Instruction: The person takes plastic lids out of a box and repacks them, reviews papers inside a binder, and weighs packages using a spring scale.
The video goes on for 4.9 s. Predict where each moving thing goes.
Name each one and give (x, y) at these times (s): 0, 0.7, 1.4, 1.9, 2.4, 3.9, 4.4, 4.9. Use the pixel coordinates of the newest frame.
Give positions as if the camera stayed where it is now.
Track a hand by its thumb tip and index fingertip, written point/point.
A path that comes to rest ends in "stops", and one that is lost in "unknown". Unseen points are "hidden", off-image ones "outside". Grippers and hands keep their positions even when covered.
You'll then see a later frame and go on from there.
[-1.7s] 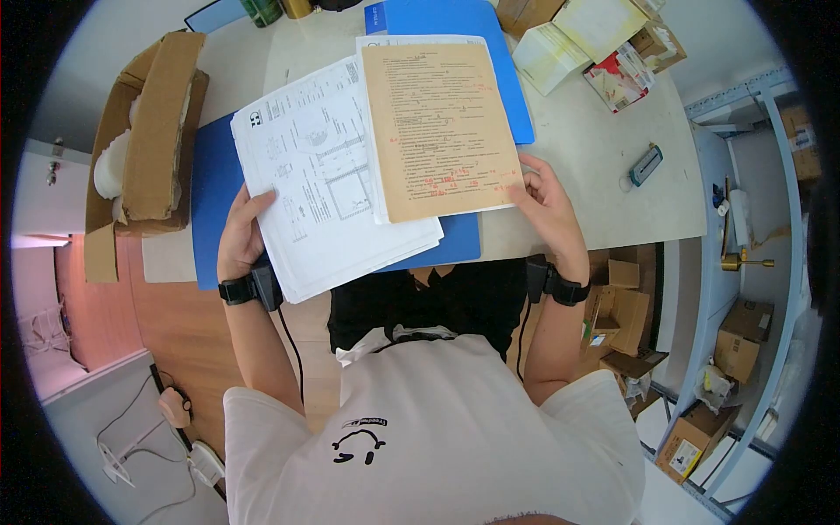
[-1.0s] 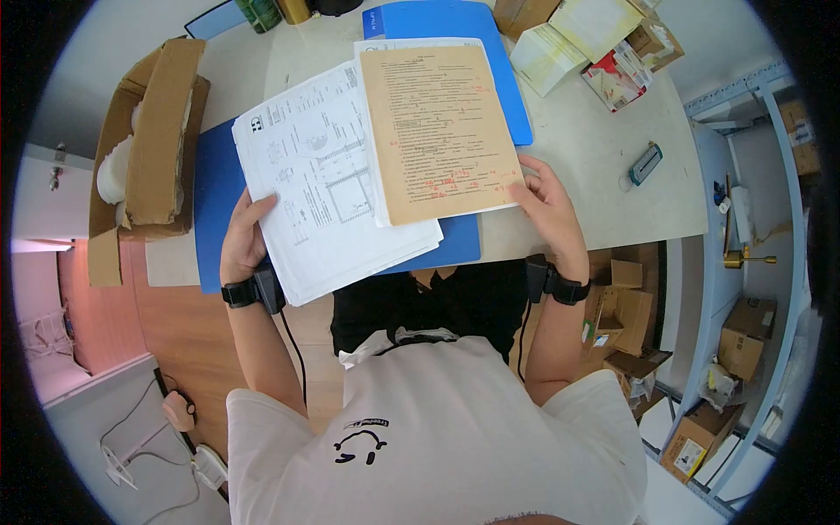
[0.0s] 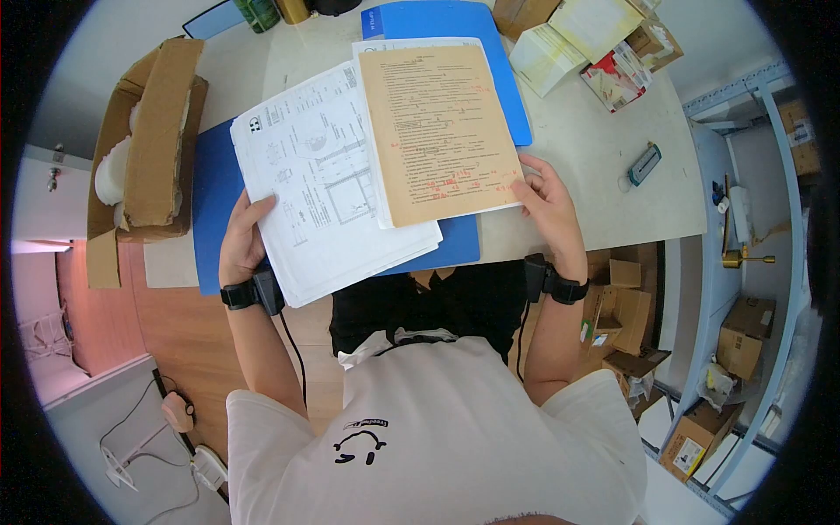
right hand: (515, 182)/(517, 159) (513, 181)/(516, 159) (509, 186)/(516, 159) (512, 185)/(515, 159) (513, 182)/(516, 158) (519, 180)/(513, 176) stops

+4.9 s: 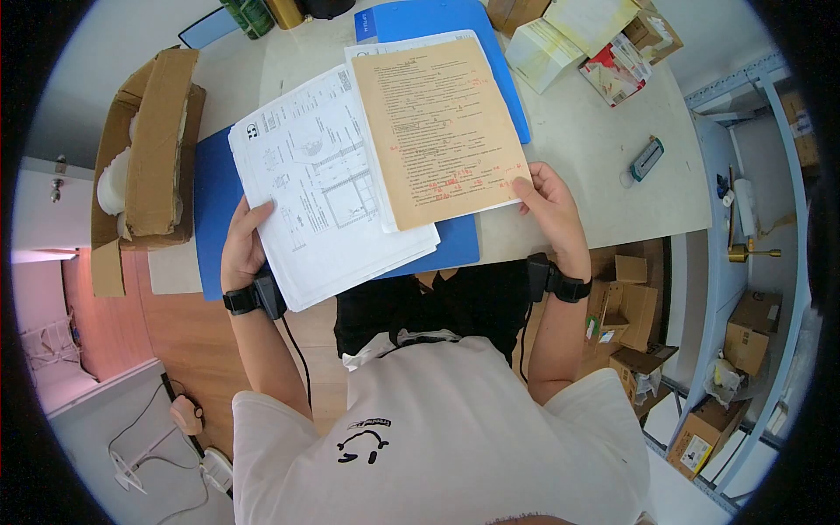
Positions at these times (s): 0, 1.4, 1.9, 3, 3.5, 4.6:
right hand: (517, 178)/(512, 176) (522, 173)/(517, 169) (524, 173)/(519, 167) (507, 195)/(514, 164) (505, 200)/(511, 165) (531, 181)/(530, 156)

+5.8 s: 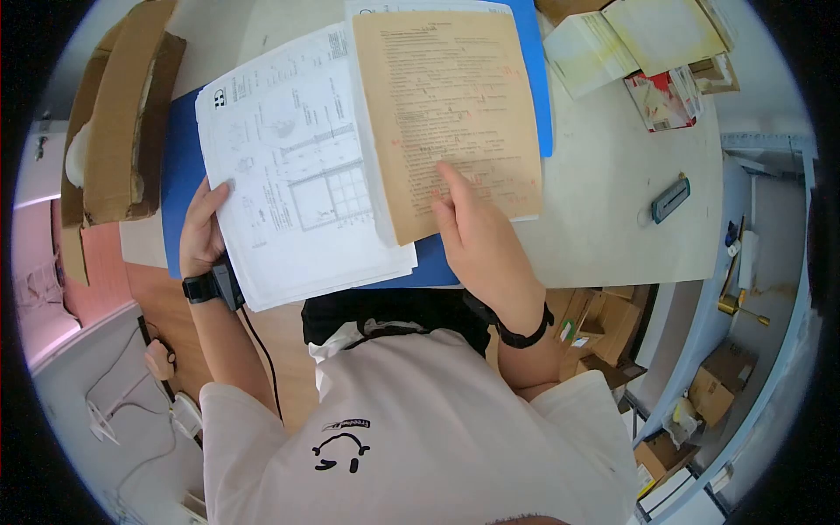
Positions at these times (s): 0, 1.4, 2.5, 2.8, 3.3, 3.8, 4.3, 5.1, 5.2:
stack of white printed papers: (299, 167) (300, 165) (298, 165) (298, 167) (297, 166) (297, 168) (296, 167) (283, 189) (281, 190)
tan worksheet with red marks: (449, 121) (456, 118) (455, 117) (455, 118) (455, 120) (455, 123) (473, 111) (469, 123) (469, 123)
white technical drawing sheet: (302, 165) (303, 164) (301, 164) (301, 164) (300, 164) (300, 165) (299, 165) (284, 185) (283, 187)
right hand: (441, 204)/(443, 172) (420, 225)/(421, 186) (416, 229)/(449, 179) (417, 228)/(420, 181) (418, 228)/(422, 186) (398, 261)/(397, 212) (408, 229)/(402, 201) (365, 267)/(389, 251) (362, 272)/(387, 260)

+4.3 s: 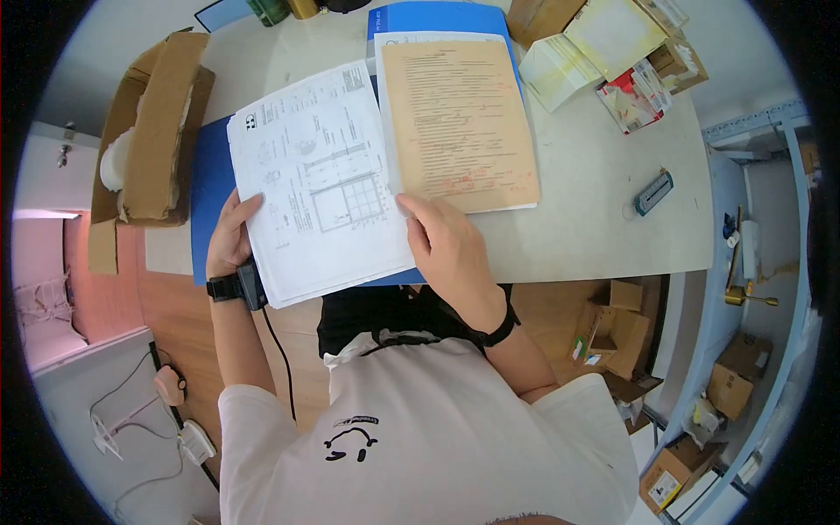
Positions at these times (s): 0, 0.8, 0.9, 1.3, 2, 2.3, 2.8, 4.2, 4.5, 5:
stack of white printed papers: (319, 182) (309, 197) (308, 198) (308, 195) (309, 197) (308, 197) (309, 197) (295, 205) stops
white technical drawing sheet: (322, 181) (311, 192) (310, 193) (311, 192) (319, 196) (314, 197) (316, 196) (422, 125) stops
white sheet with gray striped table: hidden hidden hidden hidden hidden hidden hidden (317, 194) (318, 193) (405, 152)
left hand: (259, 197)/(266, 177) (247, 202)/(255, 186) (247, 202)/(254, 186) (239, 198)/(252, 187) (238, 201)/(250, 187) (240, 199)/(252, 187) (241, 198)/(252, 186) (246, 209)/(250, 186) (238, 203)/(251, 185) (239, 206)/(249, 187)
right hand: (414, 223)/(408, 199) (379, 258)/(399, 245) (377, 261)/(398, 252) (392, 254)/(405, 251) (407, 241)/(413, 227) (397, 249)/(402, 234) (397, 247)/(403, 230) (375, 247)/(389, 235) (383, 242)/(391, 240) (480, 190)/(486, 192)

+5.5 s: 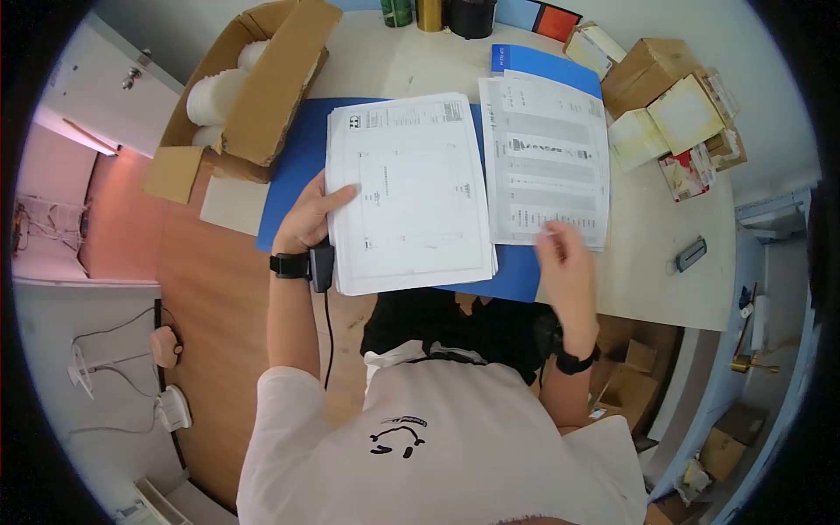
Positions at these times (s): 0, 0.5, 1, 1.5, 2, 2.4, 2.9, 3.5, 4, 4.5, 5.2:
stack of white printed papers: (408, 192) (427, 198) (564, 164) (562, 170) (560, 189) (598, 160) (689, 264) (707, 257) (704, 235) (712, 236) (716, 242)
left hand: (355, 188)/(357, 166) (338, 176)/(350, 156) (518, 132)/(506, 120) (528, 141)/(522, 139) (520, 180)/(504, 145) (563, 154)/(544, 121) (666, 250)/(665, 204) (709, 240)/(709, 193) (716, 220)/(714, 172) (733, 168)/(716, 161) (726, 151)/(717, 149)
right hand: (543, 239)/(553, 229) (498, 261)/(519, 222) (606, 227)/(614, 212) (592, 219)/(605, 205) (593, 233)/(591, 203) (627, 245)/(645, 202) (705, 288)/(718, 266) (722, 274)/(734, 247) (734, 252)/(742, 236) (741, 232)/(747, 212) (738, 247)/(752, 230)

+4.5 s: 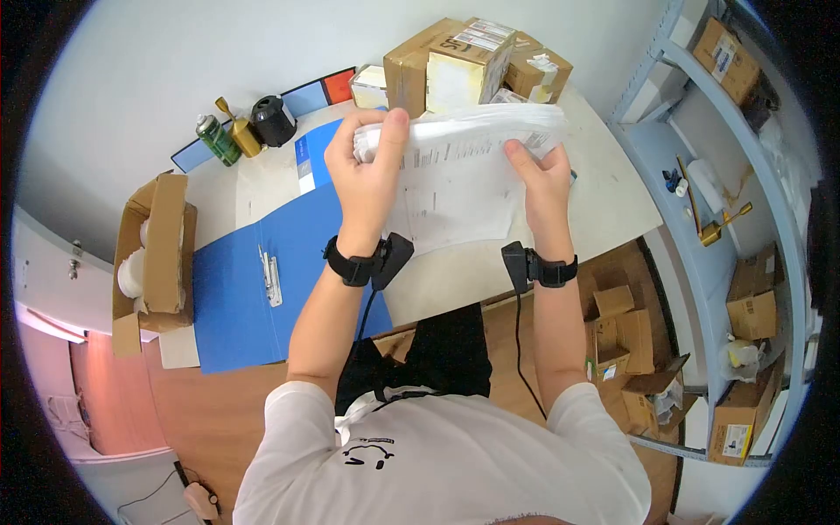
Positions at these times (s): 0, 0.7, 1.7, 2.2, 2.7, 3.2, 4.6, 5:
stack of white printed papers: (459, 177) (447, 183) (457, 169) (455, 169) (361, 235) (452, 245) (436, 279) (429, 279)
open blue binder with metal clip: (282, 277) (282, 277) (282, 277) (282, 277) (272, 314) (291, 315) (330, 299) (338, 292)
left hand: (400, 116)/(392, 125) (368, 117)/(367, 122) (425, 205)/(413, 181) (417, 216)/(412, 197) (295, 252)/(311, 241) (244, 368)/(238, 371) (355, 347)/(352, 320) (360, 298)/(345, 253)
right hand: (508, 142)/(520, 118) (500, 160)/(520, 129) (489, 186)/(500, 159) (481, 213)/(487, 194) (409, 226)/(407, 217) (486, 251)/(479, 252) (467, 282)/(465, 275) (460, 282)/(460, 276)

